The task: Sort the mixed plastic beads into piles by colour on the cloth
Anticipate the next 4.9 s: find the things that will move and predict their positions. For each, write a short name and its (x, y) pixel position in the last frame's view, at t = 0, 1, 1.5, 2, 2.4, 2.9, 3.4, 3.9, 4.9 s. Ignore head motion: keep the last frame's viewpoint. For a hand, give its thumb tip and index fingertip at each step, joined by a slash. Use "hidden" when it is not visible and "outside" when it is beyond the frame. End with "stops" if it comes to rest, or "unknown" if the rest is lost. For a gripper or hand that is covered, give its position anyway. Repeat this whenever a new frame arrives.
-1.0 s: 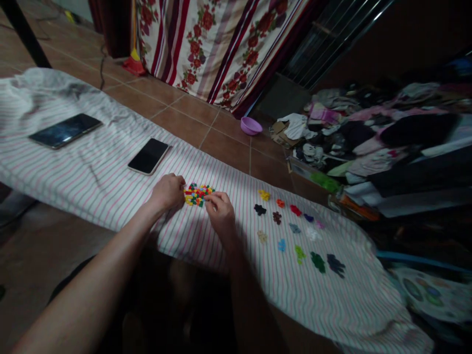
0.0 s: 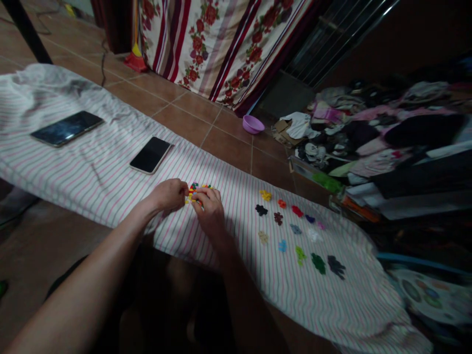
yellow bead: hidden (269, 207) (276, 196) (269, 193) hidden hidden hidden hidden hidden
left hand: (181, 194)/(186, 196) (192, 183)/(189, 183) (190, 181)/(188, 181) (191, 181)/(189, 181) (191, 181)/(189, 182) (185, 189)/(187, 188) (193, 188)/(191, 189) (193, 190)/(193, 188) (210, 190)/(207, 191)
right hand: (195, 199)/(190, 200) (268, 209)/(265, 205) (278, 197)/(275, 197) (272, 192)/(268, 193) (273, 187)/(269, 188) (219, 201)/(215, 194) (205, 194)/(199, 191) (206, 198)/(200, 190) (209, 190)/(208, 189)

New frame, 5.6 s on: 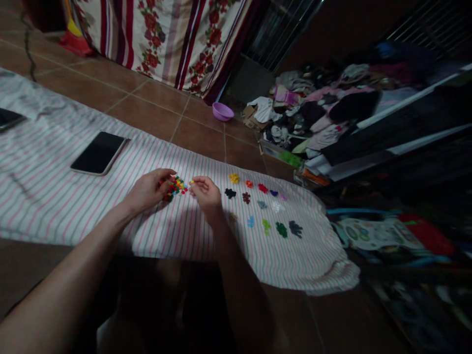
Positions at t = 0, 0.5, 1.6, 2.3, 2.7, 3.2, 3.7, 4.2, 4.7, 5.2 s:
yellow bead: (192, 182) (236, 176) hidden hidden hidden hidden hidden hidden hidden hidden
red bead: hidden hidden hidden hidden hidden hidden (174, 186) (180, 183) (222, 180) (252, 191)
left hand: (170, 182)/(174, 176) (157, 178)/(163, 178) (150, 181)/(154, 179) (145, 188)/(152, 186) (149, 187)/(153, 185) (155, 187)/(158, 185) (156, 183)/(157, 185) (156, 183)/(156, 183) (156, 181)/(158, 182) (160, 179)/(159, 181)
right hand: (190, 184)/(193, 183) (237, 175)/(237, 173) (223, 173)/(220, 170) (182, 187)/(177, 184) (179, 189)/(174, 188) (177, 190)/(174, 189) (177, 187)/(174, 187) (183, 187)/(177, 185) (222, 183)/(219, 179) (254, 192)/(251, 190)

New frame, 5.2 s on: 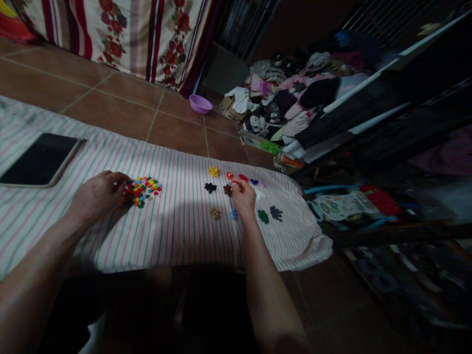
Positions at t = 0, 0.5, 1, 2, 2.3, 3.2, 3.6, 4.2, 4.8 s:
red bead: (232, 182) (248, 179) (248, 179) hidden hidden hidden hidden hidden hidden
light blue bead: hidden hidden hidden hidden hidden (159, 183) (165, 180) (226, 196) (235, 212)
left hand: (126, 181)/(127, 183) (128, 177)/(128, 179) (127, 177)/(126, 178) (106, 193)/(118, 190) (120, 188)/(126, 189) (118, 190)/(123, 190) (118, 190)/(121, 190) (113, 196)/(116, 195) (116, 198)/(113, 195)
right hand: (234, 183)/(231, 181) (250, 180)/(248, 179) (249, 179)/(247, 178) (162, 201)/(160, 197) (161, 189)/(157, 185) (161, 187)/(157, 182) (165, 184)/(163, 180) (227, 199)/(226, 195) (237, 214)/(235, 213)

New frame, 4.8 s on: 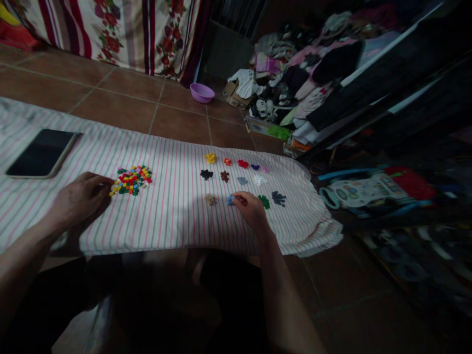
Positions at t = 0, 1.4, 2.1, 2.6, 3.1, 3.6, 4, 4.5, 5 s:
light blue bead: hidden hidden hidden hidden hidden hidden hidden (136, 180) (146, 172)
left hand: (110, 186)/(110, 185) (109, 187)/(114, 187) (110, 185)/(118, 184) (106, 185)/(116, 183) (109, 187)/(118, 185) (112, 187)/(120, 185) (115, 186)/(122, 184) (116, 182)/(122, 183) (114, 179)/(119, 178)
right hand: (234, 199)/(232, 199) (228, 199)/(227, 190) (150, 192)/(142, 188) (139, 184)/(132, 185) (140, 182)/(133, 179) (141, 180)/(135, 182) (141, 180)/(135, 181) (141, 181)/(136, 180) (148, 176)/(143, 171)

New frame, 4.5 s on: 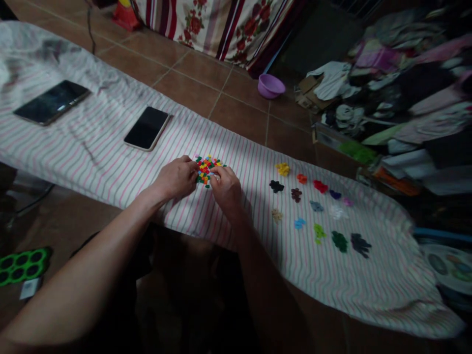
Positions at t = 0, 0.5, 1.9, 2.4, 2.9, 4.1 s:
light blue bead: (210, 173) (224, 169) (302, 219) (299, 219) hidden hidden
left hand: (197, 172)/(197, 172) (195, 168)/(195, 167) (198, 170)/(187, 165) (197, 170)/(187, 165) (195, 169)/(192, 167) (192, 180)/(192, 173)
right hand: (215, 176)/(209, 172) (225, 174)/(220, 167) (308, 226)/(297, 216) (307, 226)/(296, 213) (312, 221)/(301, 211) (210, 179)/(204, 174)

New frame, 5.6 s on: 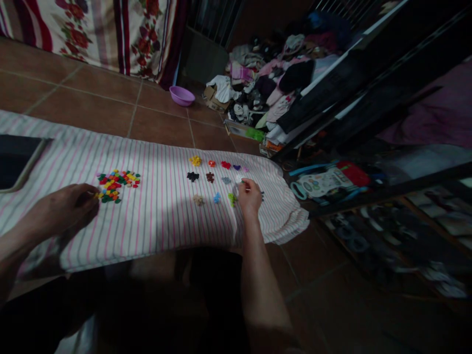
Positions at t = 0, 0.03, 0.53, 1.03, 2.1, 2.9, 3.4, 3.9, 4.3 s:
dark green bead: (242, 182) (245, 184) (244, 193) hidden hidden hidden hidden hidden hidden
dark green bead: hidden hidden hidden hidden hidden hidden hidden (125, 198) (136, 199)
right hand: (243, 185)/(240, 181) (246, 186)/(244, 183) (247, 194)/(243, 190) (241, 193)/(238, 191) (247, 182)/(245, 178) (127, 198)/(121, 199) (123, 199)/(117, 201) (132, 200)/(119, 201) (139, 200)/(135, 201)

